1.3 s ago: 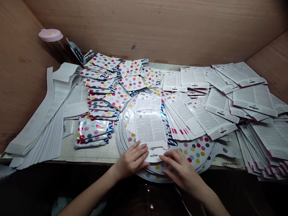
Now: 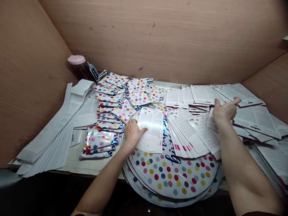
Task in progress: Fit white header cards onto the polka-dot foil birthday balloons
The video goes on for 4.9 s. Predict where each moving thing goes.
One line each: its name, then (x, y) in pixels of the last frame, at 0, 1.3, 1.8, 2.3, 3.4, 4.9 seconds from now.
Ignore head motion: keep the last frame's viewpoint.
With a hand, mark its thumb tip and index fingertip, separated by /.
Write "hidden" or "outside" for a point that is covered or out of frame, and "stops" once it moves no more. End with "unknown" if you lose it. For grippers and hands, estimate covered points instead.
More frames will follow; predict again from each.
white printed card sleeve: (150, 129) hidden hidden (98, 135) (138, 140) (151, 149)
folded polka-dot foil balloon: (138, 98) (138, 98) (128, 105) (125, 156) hidden hidden
right hand: (214, 98)/(223, 97) (137, 126)/(137, 124) (141, 108)/(135, 103) (154, 166)/(138, 153) (144, 172)/(136, 162) (164, 165)/(162, 164)

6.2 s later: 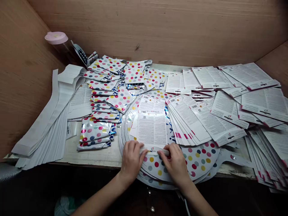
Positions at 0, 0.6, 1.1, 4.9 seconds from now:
white printed card sleeve: (152, 132) (191, 93) (215, 76) (215, 76)
white printed card sleeve: (152, 104) (150, 117) (148, 116) (108, 130)
folded polka-dot foil balloon: (134, 74) (134, 74) (134, 74) (145, 168)
left hand: (146, 150)/(144, 146) (146, 124)/(135, 115) (145, 120)/(134, 111) (85, 126)/(125, 108)
right hand: (161, 150)/(164, 151) (203, 107)/(209, 109) (205, 96)/(209, 92) (172, 172)/(151, 160)

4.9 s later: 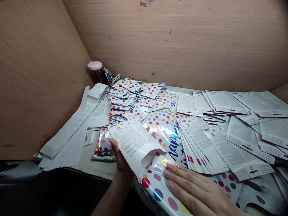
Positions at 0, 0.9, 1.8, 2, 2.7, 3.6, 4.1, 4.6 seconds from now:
white printed card sleeve: (134, 146) (159, 148) (163, 153) (162, 153) (161, 146) (184, 131) (244, 102) hidden
stack of white card sleeves: (199, 146) (199, 146) (199, 146) (199, 146) (199, 146) (199, 146) (199, 146) (205, 140)
left hand: (110, 138)/(141, 124) (156, 145)/(160, 139) (167, 197)/(167, 159) (166, 198)/(167, 159) (157, 168)/(157, 162) (160, 157)/(159, 150) (164, 162)/(164, 155) (198, 133)/(192, 125)
right hand: (188, 198)/(165, 181) (163, 179)/(156, 164) (176, 168)/(173, 169) (174, 167)/(172, 170) (174, 170)/(173, 172) (202, 147)/(199, 149) (240, 122)/(249, 120) (215, 157)/(208, 149)

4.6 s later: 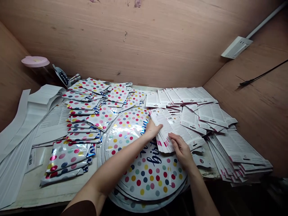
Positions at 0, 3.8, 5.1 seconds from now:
white printed card sleeve: hidden (60, 152) (131, 155)
stack of white card sleeves: (166, 129) (137, 130) (137, 130)
folded polka-dot foil balloon: (118, 95) (94, 161) hidden
left hand: (161, 125)/(158, 119) (6, 166)/(56, 130) (113, 151)/(138, 141)
right hand: (173, 141)/(168, 136) (127, 152)/(105, 149) (126, 176)/(118, 158)

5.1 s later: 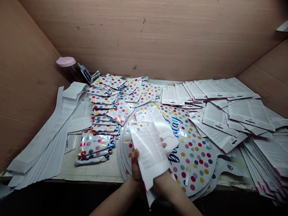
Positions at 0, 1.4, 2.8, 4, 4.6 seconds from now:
white printed card sleeve: (149, 151) (151, 141) (158, 155) (227, 89) (227, 89)
white printed card sleeve: (160, 123) (160, 123) (160, 123) (152, 127) (151, 132)
left hand: (132, 145)/(156, 138) (155, 179)/(156, 153) (151, 184)/(151, 183) (145, 129)/(138, 124) (138, 130)/(136, 129)
right hand: (145, 171)/(137, 152) (162, 161)/(161, 163) (164, 192)/(163, 193) (237, 90)/(238, 96) (164, 146)/(163, 143)

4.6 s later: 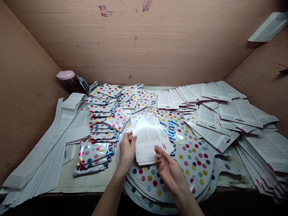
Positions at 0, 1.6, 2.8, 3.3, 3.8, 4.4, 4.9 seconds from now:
white printed card sleeve: (148, 136) (77, 145) hidden (114, 141) (111, 139) (113, 140) hidden
folded polka-dot foil balloon: (146, 100) (143, 100) (147, 177) (141, 186) (141, 167) (146, 163) (142, 166)
left hand: (135, 135)/(134, 134) (68, 164)/(103, 132) unknown
right hand: (161, 149)/(159, 146) (147, 99)/(148, 99) (153, 173)/(144, 163) (148, 189)/(145, 196) (154, 205)/(157, 161) (150, 176)/(152, 159) (151, 180)/(143, 166)

